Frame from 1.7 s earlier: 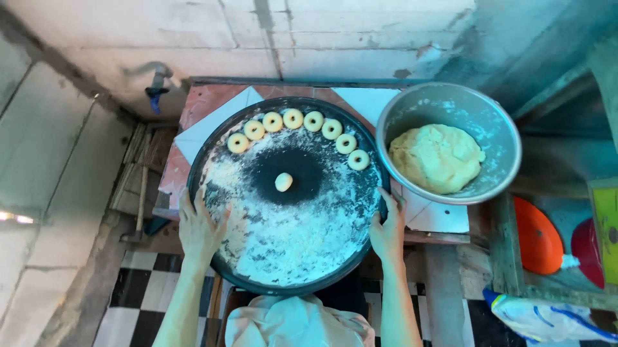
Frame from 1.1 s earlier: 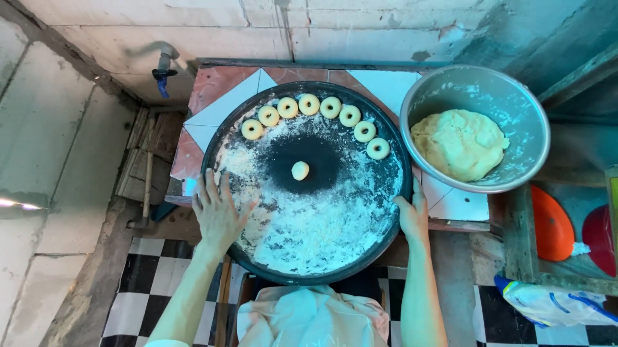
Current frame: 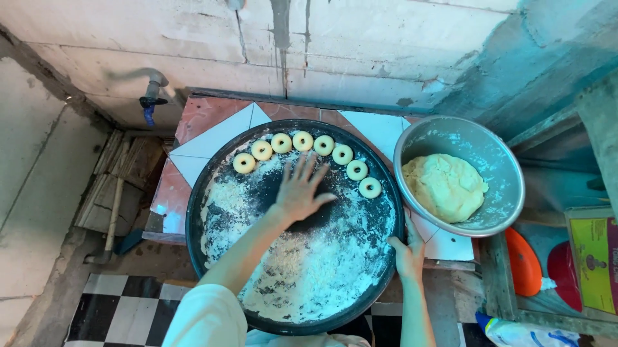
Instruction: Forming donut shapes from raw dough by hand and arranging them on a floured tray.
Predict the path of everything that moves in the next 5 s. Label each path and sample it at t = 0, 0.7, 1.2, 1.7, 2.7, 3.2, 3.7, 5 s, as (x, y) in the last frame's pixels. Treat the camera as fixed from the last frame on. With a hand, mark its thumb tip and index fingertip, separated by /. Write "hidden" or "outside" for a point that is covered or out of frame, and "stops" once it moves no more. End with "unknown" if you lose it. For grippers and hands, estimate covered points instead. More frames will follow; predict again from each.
left hand: (338, 195)/(327, 165) (309, 185)/(302, 164) (332, 196)/(325, 174) (338, 228)/(345, 205) (297, 184)/(294, 162) (333, 185)/(321, 157) (361, 214)/(354, 173) (358, 217)/(349, 173)

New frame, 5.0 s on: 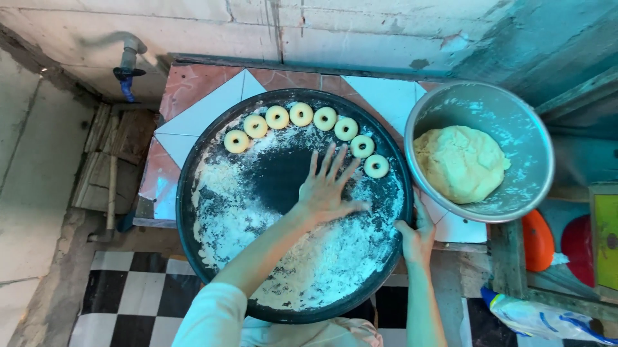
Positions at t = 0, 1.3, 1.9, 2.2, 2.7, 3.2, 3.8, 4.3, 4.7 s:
left hand: (369, 206)/(359, 157) (343, 215)/(330, 166) (316, 191)/(305, 155) (359, 197)/(346, 155) (338, 216)/(319, 167) (308, 182)/(285, 144) (349, 172)/(330, 135) (350, 232)/(341, 180) (312, 168)/(289, 134)
right hand: (396, 220)/(414, 188) (398, 219)/(417, 188) (400, 222)/(418, 189) (404, 231)/(417, 197) (404, 230)/(418, 197) (398, 221)/(416, 191) stops

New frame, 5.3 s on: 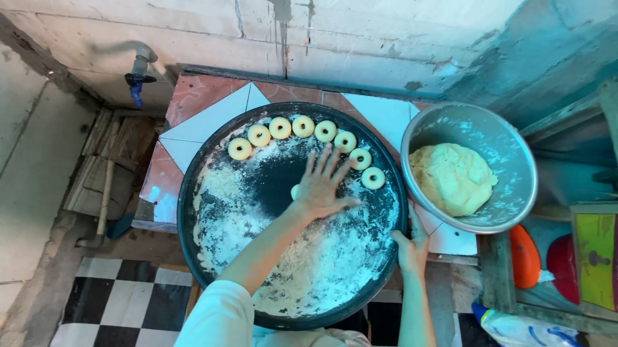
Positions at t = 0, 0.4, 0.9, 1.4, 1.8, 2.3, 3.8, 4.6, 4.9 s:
small dough ball: (296, 192) (278, 201) (290, 200) (301, 199) (277, 192) (295, 187) hidden hidden hidden
left hand: (363, 202)/(352, 160) (306, 213)/(284, 167) (336, 183)/(321, 145) (363, 227)/(363, 179) (303, 203)/(285, 157) (360, 199)/(356, 157) (351, 206)/(348, 166) (332, 180)/(327, 142) (290, 203)/(307, 180)

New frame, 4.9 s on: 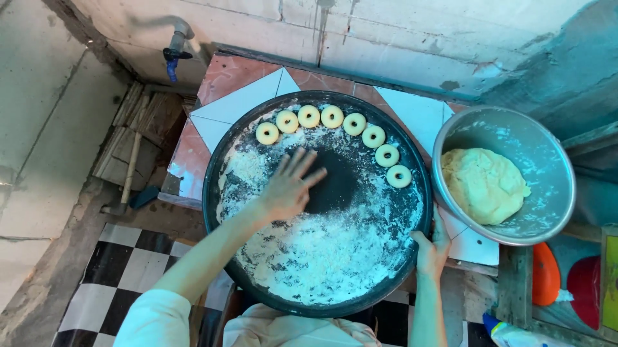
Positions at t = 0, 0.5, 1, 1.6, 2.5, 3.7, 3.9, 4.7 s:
left hand: (308, 191)/(326, 170) (319, 151)/(315, 128) (371, 211)/(371, 176) (346, 234)/(349, 184) (366, 219)/(372, 185) (316, 183)/(318, 160) (347, 223)/(338, 186) (366, 215)/(370, 186)

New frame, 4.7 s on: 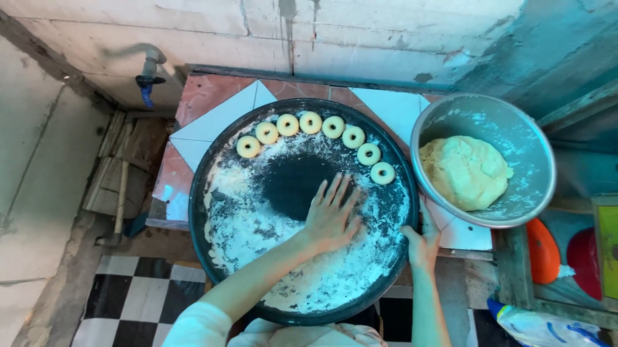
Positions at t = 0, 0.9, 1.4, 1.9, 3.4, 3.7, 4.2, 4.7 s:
left hand: (358, 219)/(360, 189) (345, 173)/(336, 144) (370, 233)/(365, 187) (325, 224)/(317, 173) (357, 253)/(362, 199) (346, 186)/(330, 150) (370, 217)/(364, 171) (346, 239)/(348, 186)

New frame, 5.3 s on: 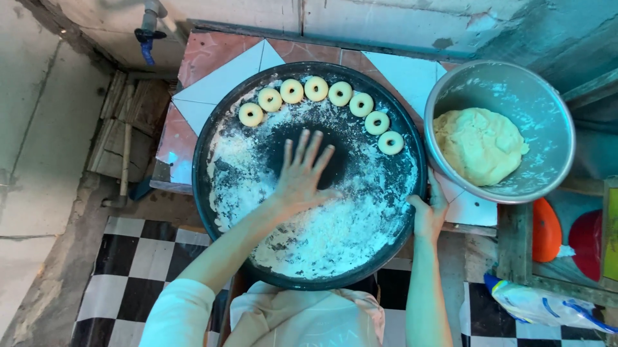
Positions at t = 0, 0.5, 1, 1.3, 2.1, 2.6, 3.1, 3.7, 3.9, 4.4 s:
small dough ball: hidden (323, 172) hidden hidden hidden hidden (316, 160) (318, 147) (313, 163) hidden
left hand: (344, 197)/(333, 147) (297, 136)/(278, 103) (195, 135)/(194, 135) (201, 141)/(198, 135) (208, 143)/(206, 137) (205, 146)/(206, 139) stops
right hand: (408, 198)/(430, 168) (426, 199)/(438, 181) (261, 165)/(258, 136) (292, 142)/(301, 113) (256, 170)/(254, 137) (280, 155)/(281, 125) (326, 165)/(320, 160) (318, 155)/(325, 144) (323, 149)/(327, 138) (290, 131)/(300, 103)

